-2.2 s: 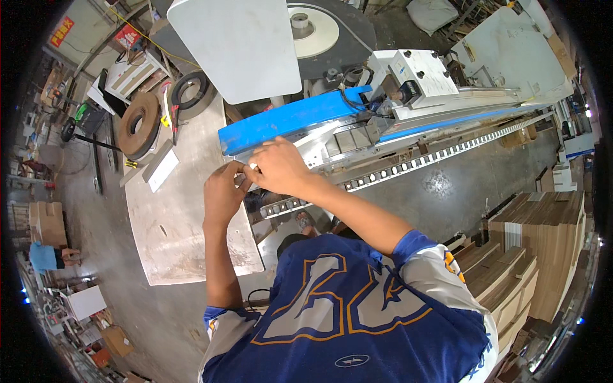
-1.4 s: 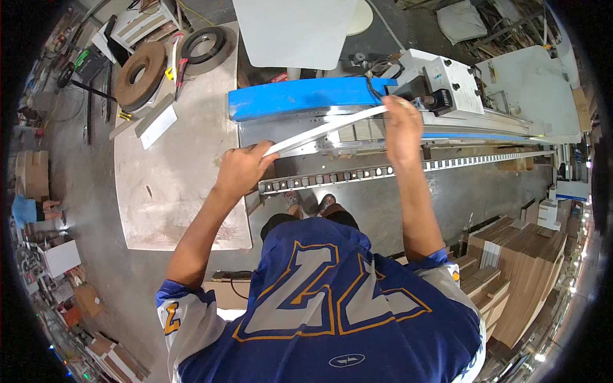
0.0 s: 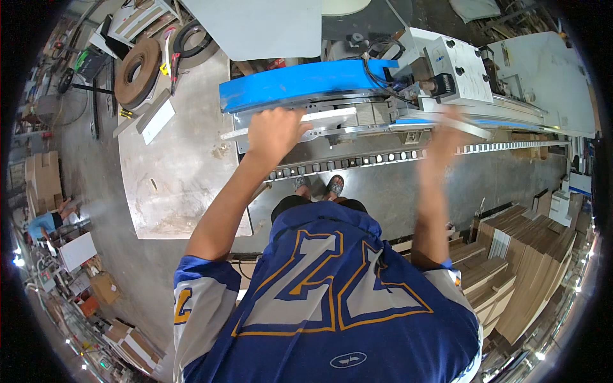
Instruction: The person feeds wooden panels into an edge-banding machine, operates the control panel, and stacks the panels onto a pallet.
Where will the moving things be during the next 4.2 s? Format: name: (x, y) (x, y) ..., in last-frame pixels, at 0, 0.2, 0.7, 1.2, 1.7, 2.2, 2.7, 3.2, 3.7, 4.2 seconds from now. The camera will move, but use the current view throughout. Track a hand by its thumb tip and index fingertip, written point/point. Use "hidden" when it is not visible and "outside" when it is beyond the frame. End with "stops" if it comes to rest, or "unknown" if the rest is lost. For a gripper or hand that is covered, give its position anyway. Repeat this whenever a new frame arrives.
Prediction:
white square panel: (292, 123) (301, 121) (363, 130) (423, 191) (328, 154) (316, 140) (317, 136) (320, 129) (329, 129) (329, 130)
left hand: (306, 124)/(293, 116) (305, 119)/(289, 105) (295, 122)/(280, 106) (332, 149)/(302, 140) (263, 156)/(264, 151) (276, 143)/(280, 147) (293, 151)/(286, 153) (296, 153)/(290, 152) (300, 155)/(296, 155) (304, 153)/(297, 153)
right hand: (464, 122)/(467, 117) (570, 244)/(569, 248) (399, 207)/(414, 200) (354, 175)/(364, 164) (342, 159)/(348, 154) (353, 180)/(350, 184) (329, 167)/(326, 176) (327, 172)/(324, 179) (333, 171)/(331, 179) (335, 167)/(331, 176)

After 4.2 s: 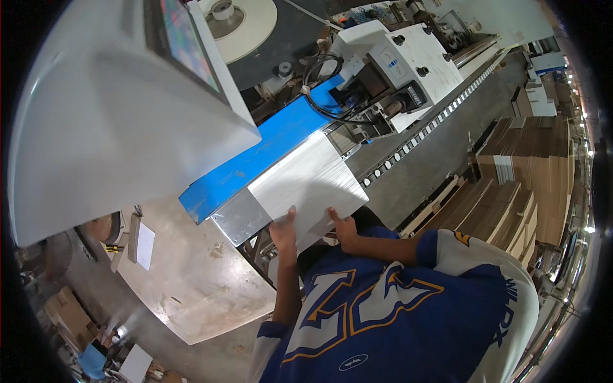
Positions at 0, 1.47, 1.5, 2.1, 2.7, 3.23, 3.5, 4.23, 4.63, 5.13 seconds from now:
white square panel: (308, 186) (392, 138) (395, 138) (491, 65) stops
left hand: (293, 207)/(286, 208) (355, 165)/(344, 172) (351, 172)/(340, 177) (185, 175)/(176, 177) (184, 168)/(180, 178) (178, 170)/(176, 179) (175, 171)/(173, 179) (212, 166)/(204, 165) (379, 203)/(376, 196) (447, 207)/(444, 203)
right hand: (329, 206)/(329, 212) (402, 141)/(398, 145) (403, 140)/(399, 145) (370, 166)/(383, 155) (358, 165)/(362, 155) (354, 154)/(355, 158) (355, 157)/(355, 158) (376, 256)/(373, 258) (378, 265)/(371, 270) (424, 285)/(414, 271)

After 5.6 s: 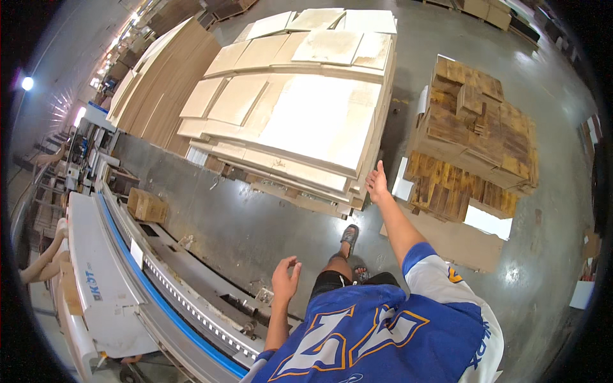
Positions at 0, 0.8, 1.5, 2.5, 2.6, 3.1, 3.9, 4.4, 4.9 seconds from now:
stack of white square panels: (345, 146) (331, 137) (352, 135) (355, 140) (356, 140) (393, 173) (469, 315) (466, 379) outside
white panel with brown worn patch: (346, 140) (331, 134) (352, 135) (354, 145) (355, 144) (386, 175) (466, 301) (466, 369) (464, 381)
left hand: (299, 263)/(294, 257) (299, 180)/(297, 180) (302, 146)/(314, 157) (321, 135)/(328, 145) unknown
right hand: (381, 157)/(373, 169) (373, 153)/(357, 159) (391, 167)/(374, 168) (397, 158)/(379, 160) (395, 157)/(379, 159) (411, 193)/(393, 185) (457, 323)/(447, 311) outside/(441, 374) outside/(427, 374)

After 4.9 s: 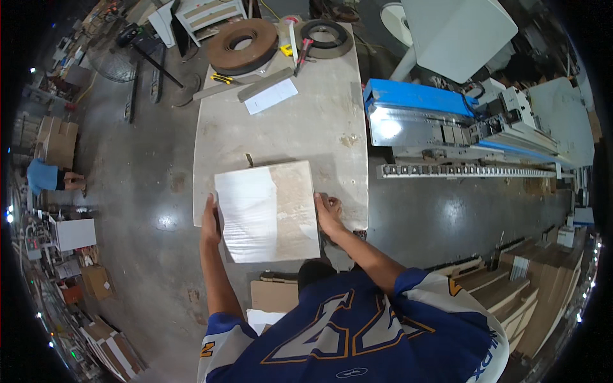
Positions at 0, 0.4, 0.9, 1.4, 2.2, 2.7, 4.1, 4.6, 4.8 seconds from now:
white panel with brown worn patch: (266, 212) (259, 206) (248, 213) (238, 211) (229, 321) (233, 353) (158, 218) (225, 103) (322, 90)
left hand: (209, 192)/(224, 191) (252, 205)/(225, 193) (241, 237)/(218, 236) (241, 239)/(233, 257) (228, 349)/(230, 351) (241, 349)/(237, 354) (147, 235)/(138, 229) (177, 144)/(158, 132) (281, 103)/(265, 86)
right hand: (315, 193)/(321, 199) (313, 199)/(313, 196) (389, 200)/(386, 194) (430, 169)/(425, 164) (429, 163)/(423, 162) (415, 149)/(408, 147) (430, 159)/(426, 157) (430, 165)/(425, 161) (437, 169)/(432, 165)

